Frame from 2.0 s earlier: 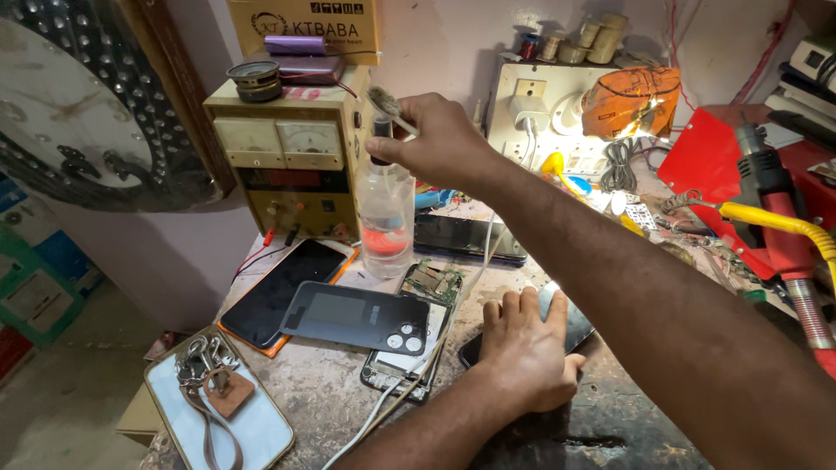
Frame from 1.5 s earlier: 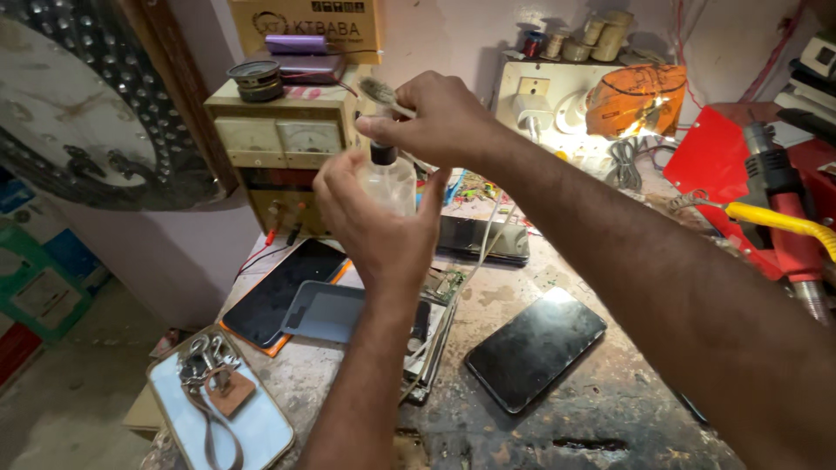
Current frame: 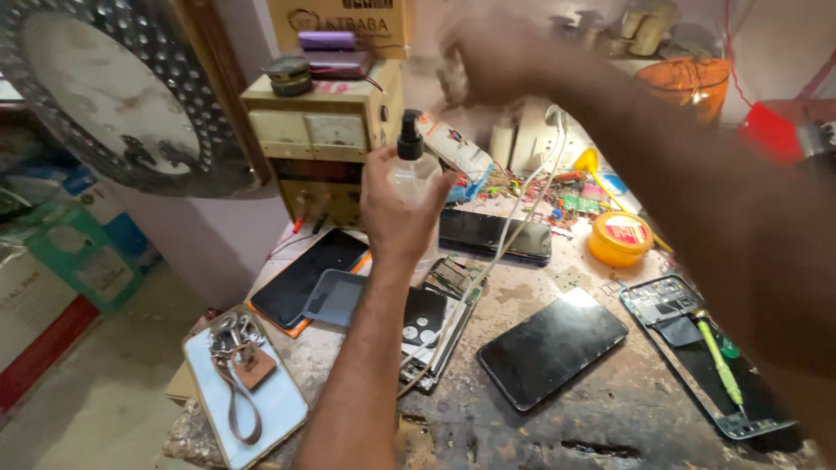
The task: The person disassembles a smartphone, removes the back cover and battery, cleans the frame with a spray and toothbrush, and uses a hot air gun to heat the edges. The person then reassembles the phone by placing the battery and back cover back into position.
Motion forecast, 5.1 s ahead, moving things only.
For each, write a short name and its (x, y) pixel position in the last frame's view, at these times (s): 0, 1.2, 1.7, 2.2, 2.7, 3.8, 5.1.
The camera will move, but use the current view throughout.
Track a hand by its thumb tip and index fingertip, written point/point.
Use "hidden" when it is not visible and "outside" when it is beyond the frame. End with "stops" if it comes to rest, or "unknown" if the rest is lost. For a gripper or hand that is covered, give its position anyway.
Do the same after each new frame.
orange and white toothbrush: (455, 81) (465, 181) (466, 185) (516, 187) (715, 321) (671, 283) (632, 296)
black smartphone without back cover: (553, 349) (553, 349) (553, 349) (553, 349) (566, 340) (556, 301) (547, 297)
left hand: (455, 172)/(394, 143) (433, 166)/(405, 114) (432, 168)/(404, 114) (457, 168)/(393, 113) (592, 410)/(535, 308) (568, 289)/(554, 325) (559, 286)/(551, 323)
right hand: (429, 145)/(448, 101) (437, 141)/(418, 111) (440, 146)/(419, 115) (491, 156)/(480, 113) (704, 276)/(700, 246) (646, 276)/(638, 250) (604, 294)/(598, 273)

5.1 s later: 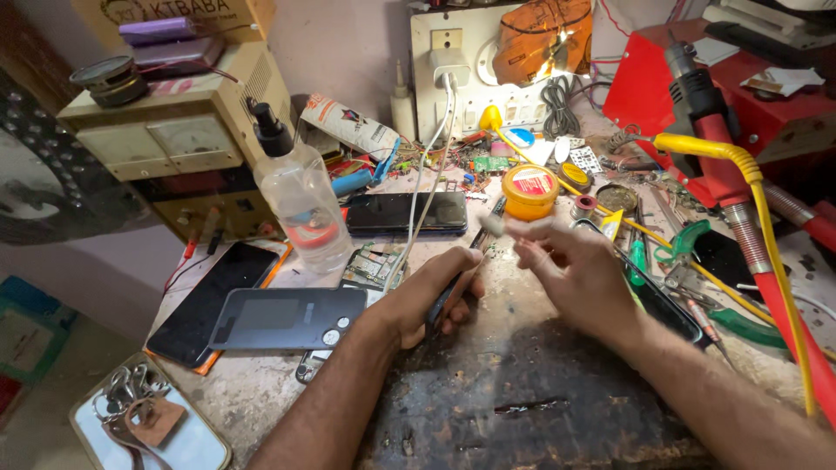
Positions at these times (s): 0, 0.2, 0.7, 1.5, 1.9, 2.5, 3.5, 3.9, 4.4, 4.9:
orange and white toothbrush: (543, 248) (548, 239) (544, 237) (531, 261) (550, 238) (549, 241) (547, 237) (527, 275) (545, 249) (564, 231)
left hand: (475, 254)/(477, 291) (473, 254)/(476, 291) (475, 260)/(475, 287) (475, 265)/(476, 289) (474, 266)/(475, 288) (474, 269)/(476, 289) (472, 268)/(475, 289) (473, 267)/(477, 288) (475, 268)/(477, 290) (477, 274)/(479, 296)
right hand: (518, 252)/(510, 232) (517, 249)/(510, 228) (519, 248)/(514, 230) (518, 250)/(516, 236) (518, 251)/(515, 234) (519, 253)/(515, 233) (517, 250)/(512, 230) (516, 254)/(509, 237) (518, 248)/(512, 233) (541, 235)/(532, 219)

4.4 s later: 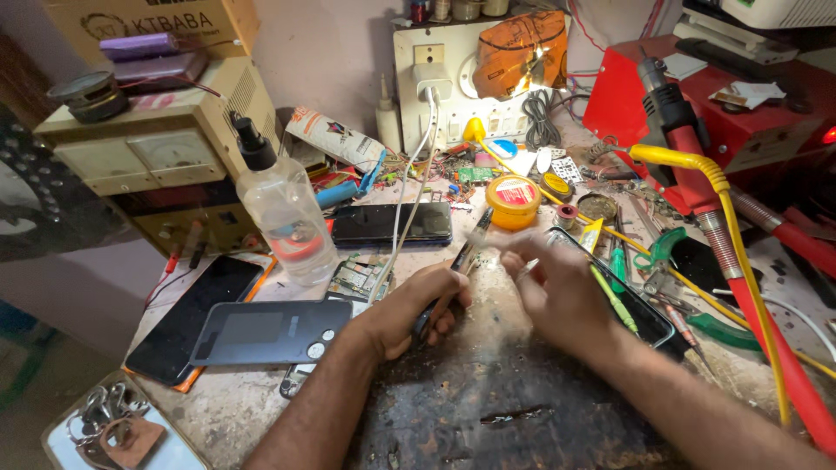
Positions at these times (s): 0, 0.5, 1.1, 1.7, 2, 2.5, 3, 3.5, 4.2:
orange and white toothbrush: (528, 258) (547, 241) (542, 256) (536, 259) (546, 246) (531, 254) (540, 246) stops
right hand: (501, 258)/(495, 243) (524, 244)/(515, 228) (529, 255)/(510, 243) (518, 258)/(497, 248) (517, 253)/(497, 240) (508, 253)/(496, 240) stops

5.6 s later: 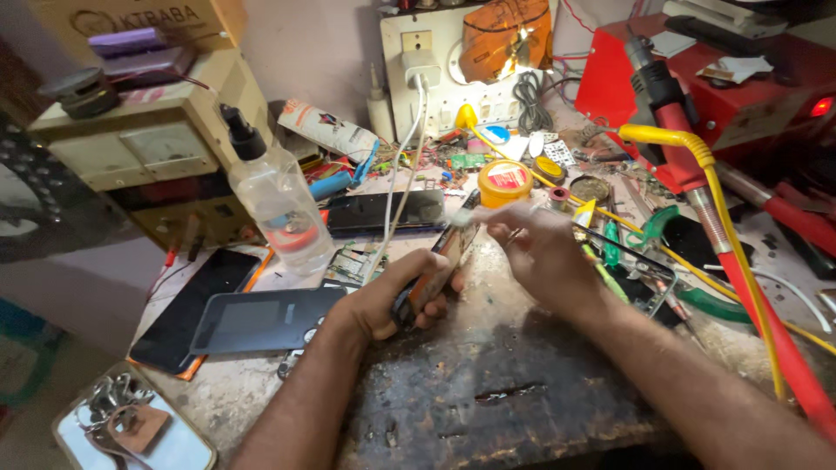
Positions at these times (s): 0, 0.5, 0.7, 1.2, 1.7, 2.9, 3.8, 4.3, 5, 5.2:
orange and white toothbrush: (517, 234) (558, 223) (517, 253) (515, 287) stops
black smartphone without back cover: (440, 257) (445, 254) (425, 233) (433, 233) (436, 235) (449, 238) (437, 236) stops
red hot air gun: (669, 121) (669, 121) (669, 121) (669, 121) (669, 121) outside (571, 81) (569, 103) (557, 113) (557, 112)
left hand: (438, 260)/(456, 289) (441, 260)/(458, 284) (429, 242)/(445, 258) (440, 243)/(450, 246) (443, 241)/(457, 237) (457, 242)/(462, 239) (450, 244)/(449, 255) stops
right hand: (492, 232)/(484, 220) (528, 213)/(522, 190) (498, 247)/(491, 222) (481, 260)/(482, 240) (764, 188)/(760, 187) (782, 65)/(787, 92) (638, 71)/(621, 11) (649, 83)/(639, 34) (633, 87)/(621, 44) (630, 94)/(631, 36)

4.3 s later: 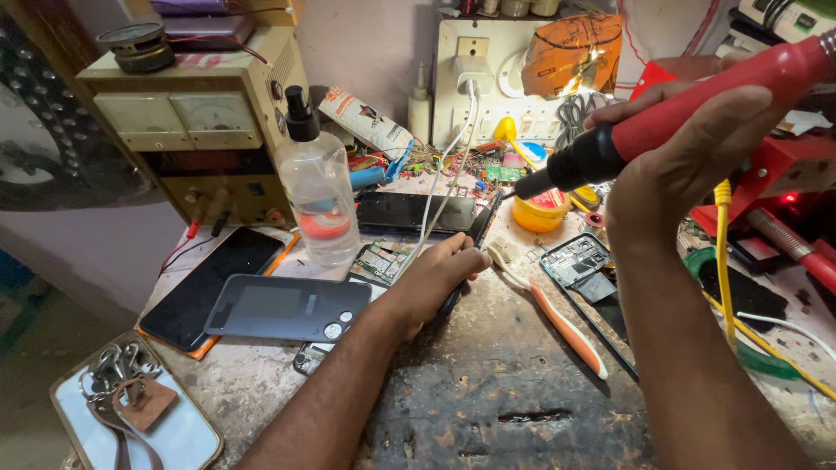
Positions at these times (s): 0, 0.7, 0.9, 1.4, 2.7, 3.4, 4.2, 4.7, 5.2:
red hot air gun: (647, 131) (641, 139) (644, 138) (634, 138) (644, 134) (626, 143) (642, 138) stops
right hand: (740, 122)/(724, 72) (736, 123)/(712, 78) (733, 130)/(726, 72) (710, 123)/(688, 78) (714, 120)/(703, 78) (698, 122)/(681, 78) (728, 123)/(701, 81) (711, 109)/(697, 78) (710, 122)/(696, 78)

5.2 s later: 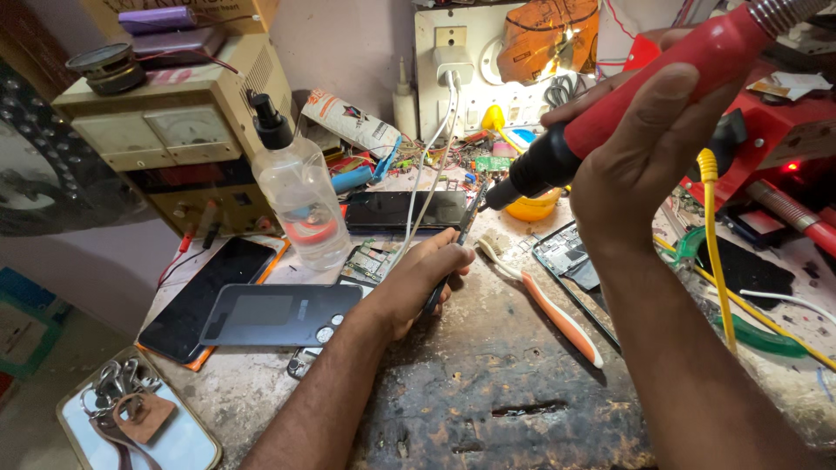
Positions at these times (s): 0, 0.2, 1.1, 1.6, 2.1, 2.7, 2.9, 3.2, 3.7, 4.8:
red hot air gun: (605, 119) (602, 120) (592, 127) (611, 116) (609, 115) (616, 110) (613, 111) (602, 121) (591, 130) (618, 116)
right hand: (678, 97)/(666, 50) (672, 98)/(661, 53) (662, 108)/(648, 56) (681, 95)/(672, 51) (676, 90)/(682, 44) (678, 100)/(724, 36) (678, 95)/(695, 38) (670, 98)/(667, 50) (669, 97)/(646, 57) (696, 81)/(679, 50)

